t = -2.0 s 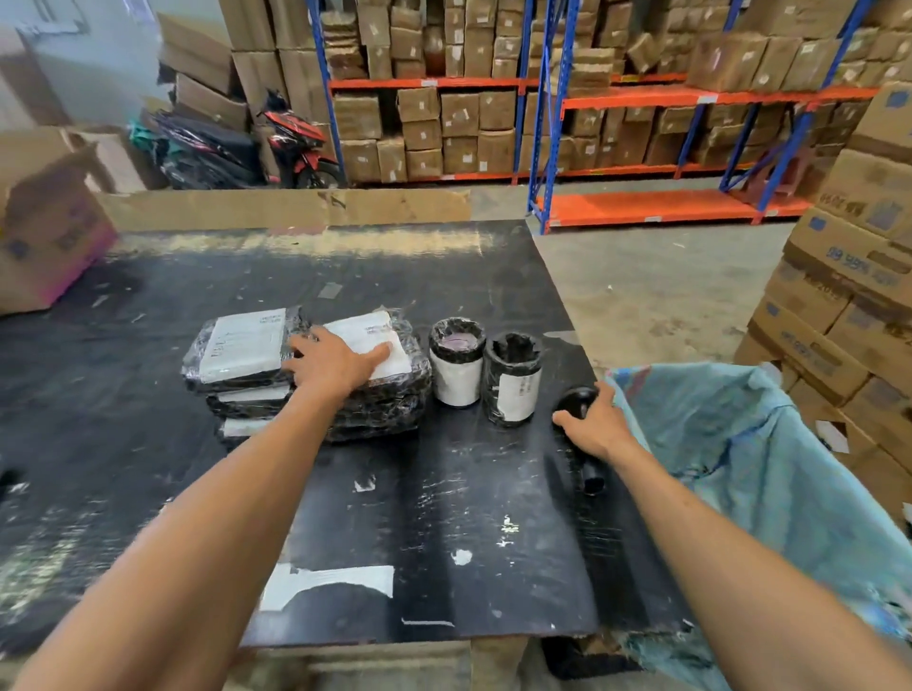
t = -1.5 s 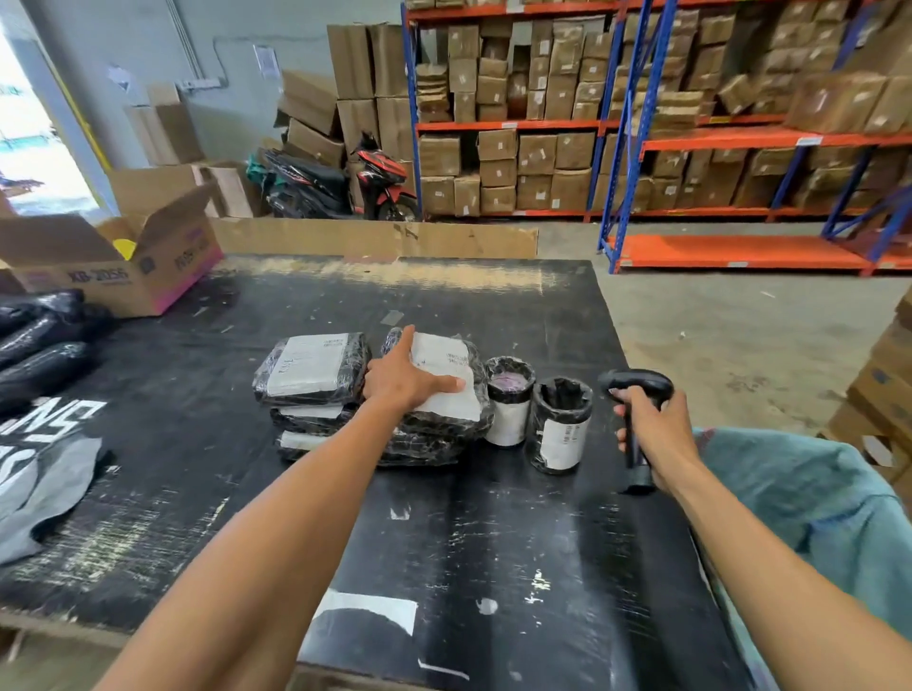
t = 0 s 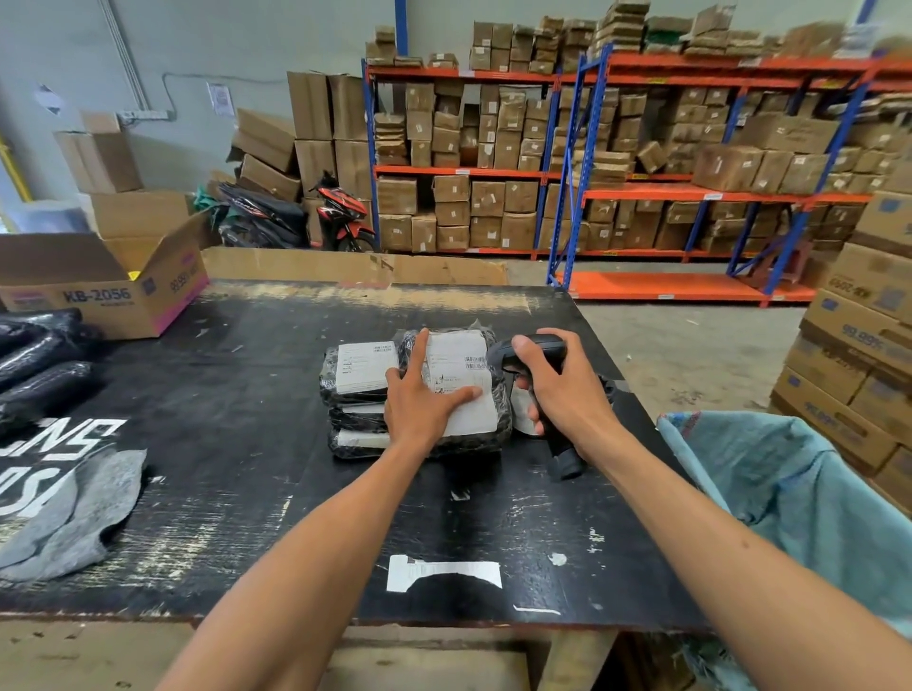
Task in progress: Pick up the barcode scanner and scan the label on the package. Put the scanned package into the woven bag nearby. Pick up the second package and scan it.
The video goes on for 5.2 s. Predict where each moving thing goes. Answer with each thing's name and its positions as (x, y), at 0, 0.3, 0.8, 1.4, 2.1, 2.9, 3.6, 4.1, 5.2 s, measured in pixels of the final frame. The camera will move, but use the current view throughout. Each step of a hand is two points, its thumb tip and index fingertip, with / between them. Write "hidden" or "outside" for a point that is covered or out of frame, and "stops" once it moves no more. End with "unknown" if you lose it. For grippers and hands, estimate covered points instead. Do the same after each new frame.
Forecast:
black handheld barcode scanner: (549, 402) (562, 417) (538, 519) (528, 509) (528, 509) (528, 509) (528, 509) hidden (569, 482)
black wrapped package with white label: (453, 382) (452, 372) (437, 379) (590, 397) (755, 467) (677, 536) (687, 536) hidden hidden
black wrapped package with white label: (463, 439) (463, 439) (463, 439) (463, 439) (463, 439) (463, 439) (463, 439) (463, 439) (476, 407)
left hand: (485, 384)/(424, 326) (481, 371)/(414, 323) (463, 377)/(395, 329) (579, 362)/(556, 336) (709, 422)/(672, 401) (679, 438)/(658, 414) (685, 435)/(662, 412) (670, 386)/(653, 374) (498, 407)/(438, 363)
right hand: (516, 337)/(536, 331) (528, 365)/(549, 358) (504, 469)/(534, 463) (597, 389)/(614, 349) (755, 459)/(760, 439) (671, 530)/(670, 511) (692, 514)/(706, 497) (705, 419)/(726, 412) (541, 470)/(541, 469)

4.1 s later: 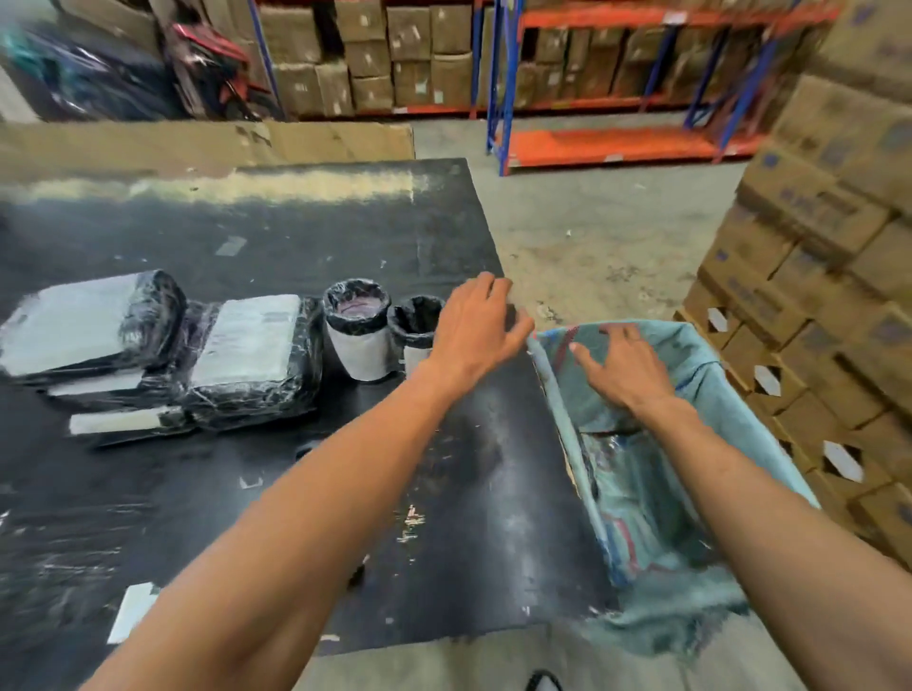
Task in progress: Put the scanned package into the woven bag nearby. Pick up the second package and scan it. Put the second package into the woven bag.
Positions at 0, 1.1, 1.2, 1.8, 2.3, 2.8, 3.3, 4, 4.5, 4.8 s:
black handheld barcode scanner: hidden (367, 465) (370, 437) (326, 368) (281, 373) (287, 377) (295, 387) (332, 505) (329, 484) (329, 484)
black wrapped package with white label: (252, 349) (269, 359) (268, 359) (245, 372) (223, 375) (232, 373) (170, 325) (117, 344) (350, 328) (575, 331)
left hand: (517, 313)/(500, 295) (289, 361)/(208, 301) (286, 369)/(205, 303) (265, 378)/(193, 310) (243, 380)/(167, 308) (256, 375)/(177, 300) (208, 329)/(100, 255) (152, 344)/(44, 276) (307, 272)/(304, 240) (517, 251)/(536, 236)
right hand: (572, 345)/(604, 329) (330, 451)/(335, 447) (337, 425)/(336, 425) (287, 320)/(321, 283) (224, 300)/(277, 279) (231, 297)/(285, 275) (243, 316)/(298, 286) (287, 451)/(333, 420) (387, 299)/(427, 238) (583, 312)/(609, 261)

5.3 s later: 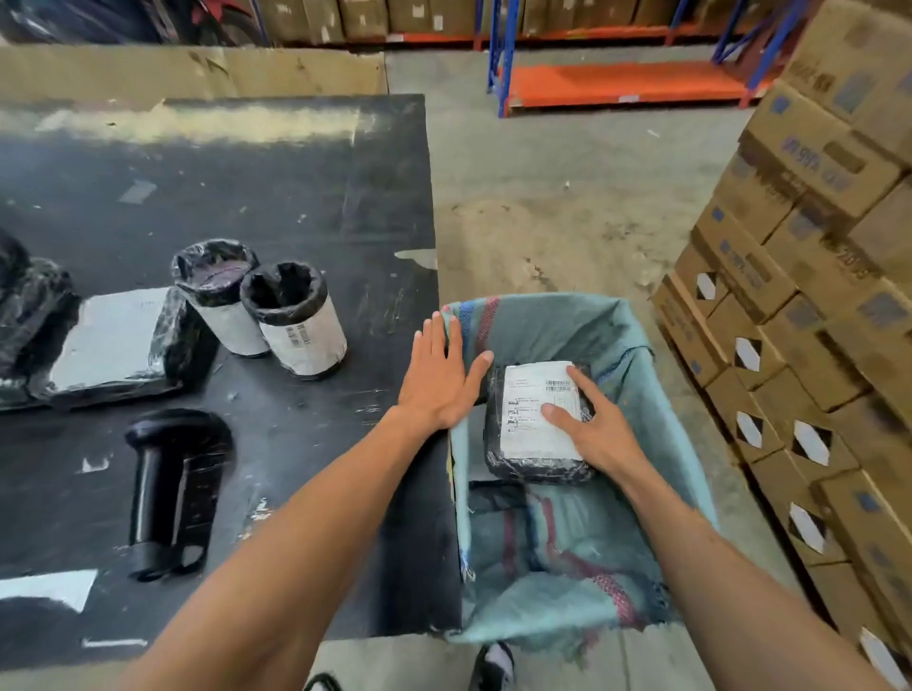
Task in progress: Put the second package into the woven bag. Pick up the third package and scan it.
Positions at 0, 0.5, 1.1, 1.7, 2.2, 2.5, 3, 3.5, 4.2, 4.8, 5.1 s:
black handheld barcode scanner: (160, 487) (160, 487) (160, 487) (160, 487) (160, 487) (160, 487) (160, 487) (163, 501) (152, 427) outside outside
black wrapped package with white label: (540, 419) (491, 421) (492, 424) (490, 425) (496, 433) stops
black wrapped package with white label: (121, 343) (121, 343) (121, 343) (121, 343) (121, 343) (121, 343) (121, 343) (127, 344) (150, 378) (13, 363) outside
left hand: (484, 351)/(447, 315) (476, 353)/(447, 318) (478, 356)/(448, 317) (479, 357)/(447, 320) (482, 359)/(447, 320) (394, 329)/(381, 312) (106, 305)/(91, 289) (151, 341)/(90, 324) (146, 374)/(93, 319) (31, 364)/outside outside
right hand: (541, 408)/(562, 367) (484, 421)/(497, 388) (469, 432)/(478, 401) (469, 430)/(481, 402) (514, 382)/(533, 370) (461, 295)/(487, 287) (116, 303)/(164, 286) (132, 453)/(209, 388) (139, 395)/(179, 361) outside/(46, 267) outside

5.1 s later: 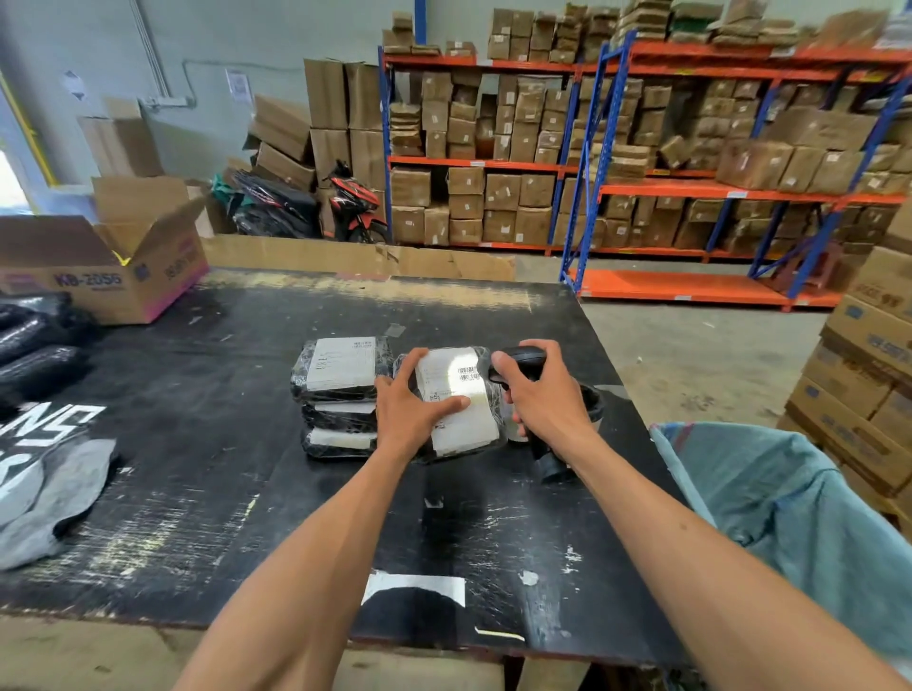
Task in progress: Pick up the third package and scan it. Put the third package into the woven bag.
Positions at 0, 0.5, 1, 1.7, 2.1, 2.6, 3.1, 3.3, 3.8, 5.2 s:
black handheld barcode scanner: (533, 410) (535, 414) (530, 436) (457, 524) (459, 515) stops
black wrapped package with white label: (455, 400) (459, 406) (446, 399) (393, 379) (422, 361) (695, 376) (818, 524) (785, 602) (748, 607) (724, 625)
left hand: (471, 401)/(435, 353) (473, 406)/(438, 357) (460, 402)/(426, 352) (409, 382)/(368, 334) (437, 365)/(393, 318) (685, 361)/(654, 323) (733, 453)/(693, 427) (719, 474)/(671, 444) (714, 477)/(669, 444) (708, 478)/(669, 445)
right hand: (496, 353)/(518, 348) (495, 357)/(520, 347) (490, 385)/(515, 374) (413, 485)/(439, 466) (482, 407)/(500, 389) (711, 358)/(723, 321) (822, 504)/(811, 485) (772, 574)/(754, 559) (723, 632)/(708, 575) (689, 665)/(663, 625)

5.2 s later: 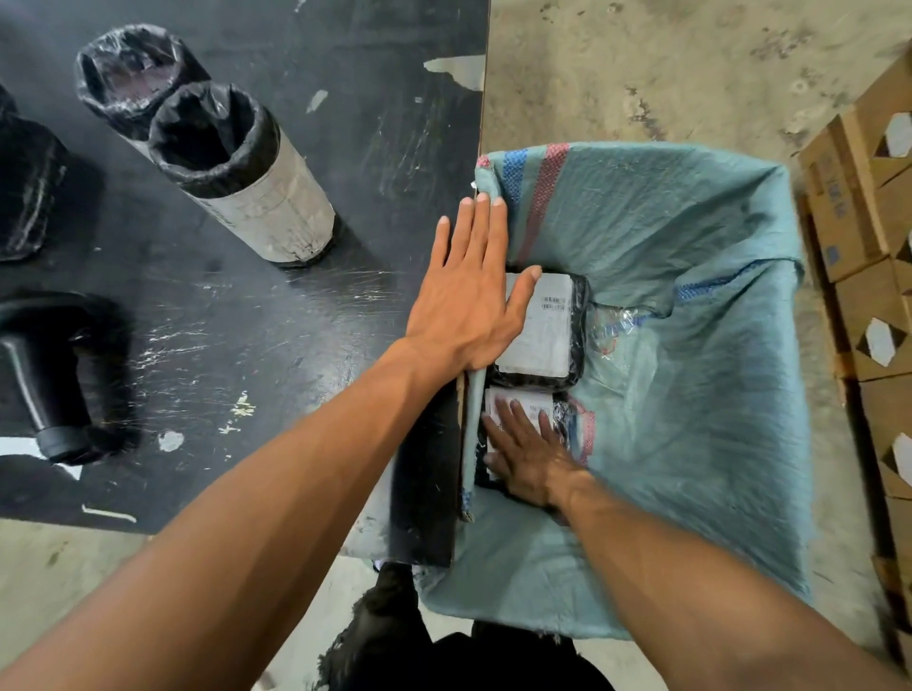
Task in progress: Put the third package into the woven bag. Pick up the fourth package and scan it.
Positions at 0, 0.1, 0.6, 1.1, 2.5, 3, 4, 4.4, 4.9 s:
black handheld barcode scanner: (43, 373) (43, 373) (43, 373) (43, 373) (43, 373) (43, 373) (35, 364) outside outside
black wrapped package with white label: (522, 435) (523, 435) (518, 436) (519, 439) (519, 472) hidden hidden hidden hidden
left hand: (530, 263)/(489, 199) (530, 264)/(489, 199) (532, 267)/(493, 200) (526, 263)/(491, 197) (501, 271)/(476, 235) outside outside outside outside
right hand: (491, 453)/(486, 409) (493, 462)/(486, 419) (485, 456)/(515, 400) (498, 455)/(513, 396) (560, 315)/(588, 256) (73, 115)/(186, 58) (28, 347)/(48, 311) outside outside

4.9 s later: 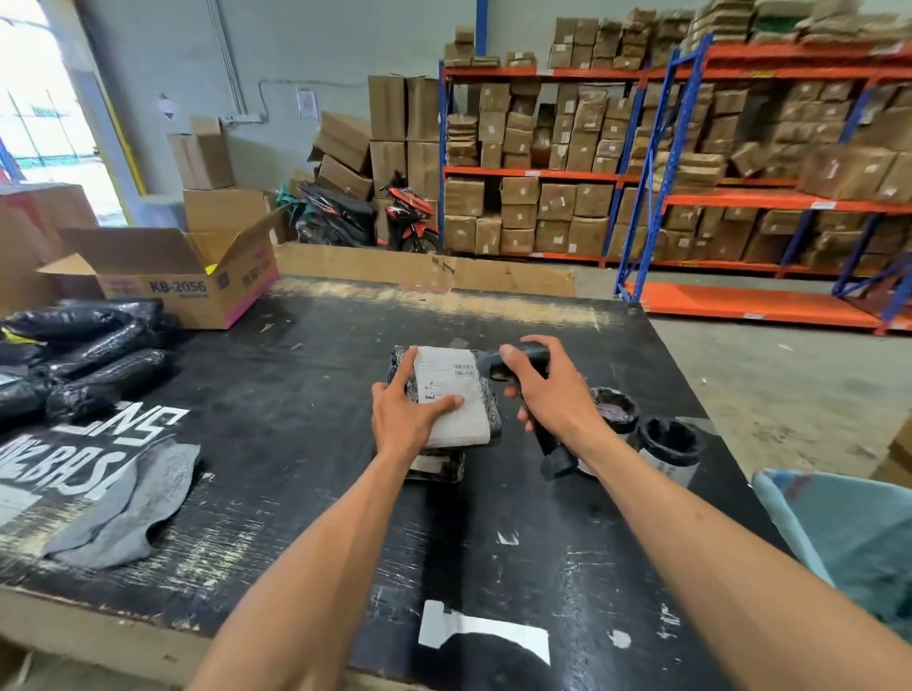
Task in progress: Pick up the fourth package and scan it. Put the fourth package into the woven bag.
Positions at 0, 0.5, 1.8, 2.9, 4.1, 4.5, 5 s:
black handheld barcode scanner: (534, 406) (542, 395) (511, 515) (499, 546) stops
black wrapped package with white label: (447, 396) (450, 383) (407, 385) (668, 413) outside outside outside
left hand: (462, 397)/(417, 346) (464, 381)/(427, 344) (422, 384)/(376, 351) (648, 379)/(638, 365) (791, 520)/(770, 483) (790, 522)/(769, 485) (781, 528)/(764, 485)
right hand: (503, 345)/(519, 341) (507, 331)/(522, 327) (472, 458)/(499, 450) (681, 422)/(696, 364) outside/(833, 649) outside/(820, 672) outside/(772, 658)

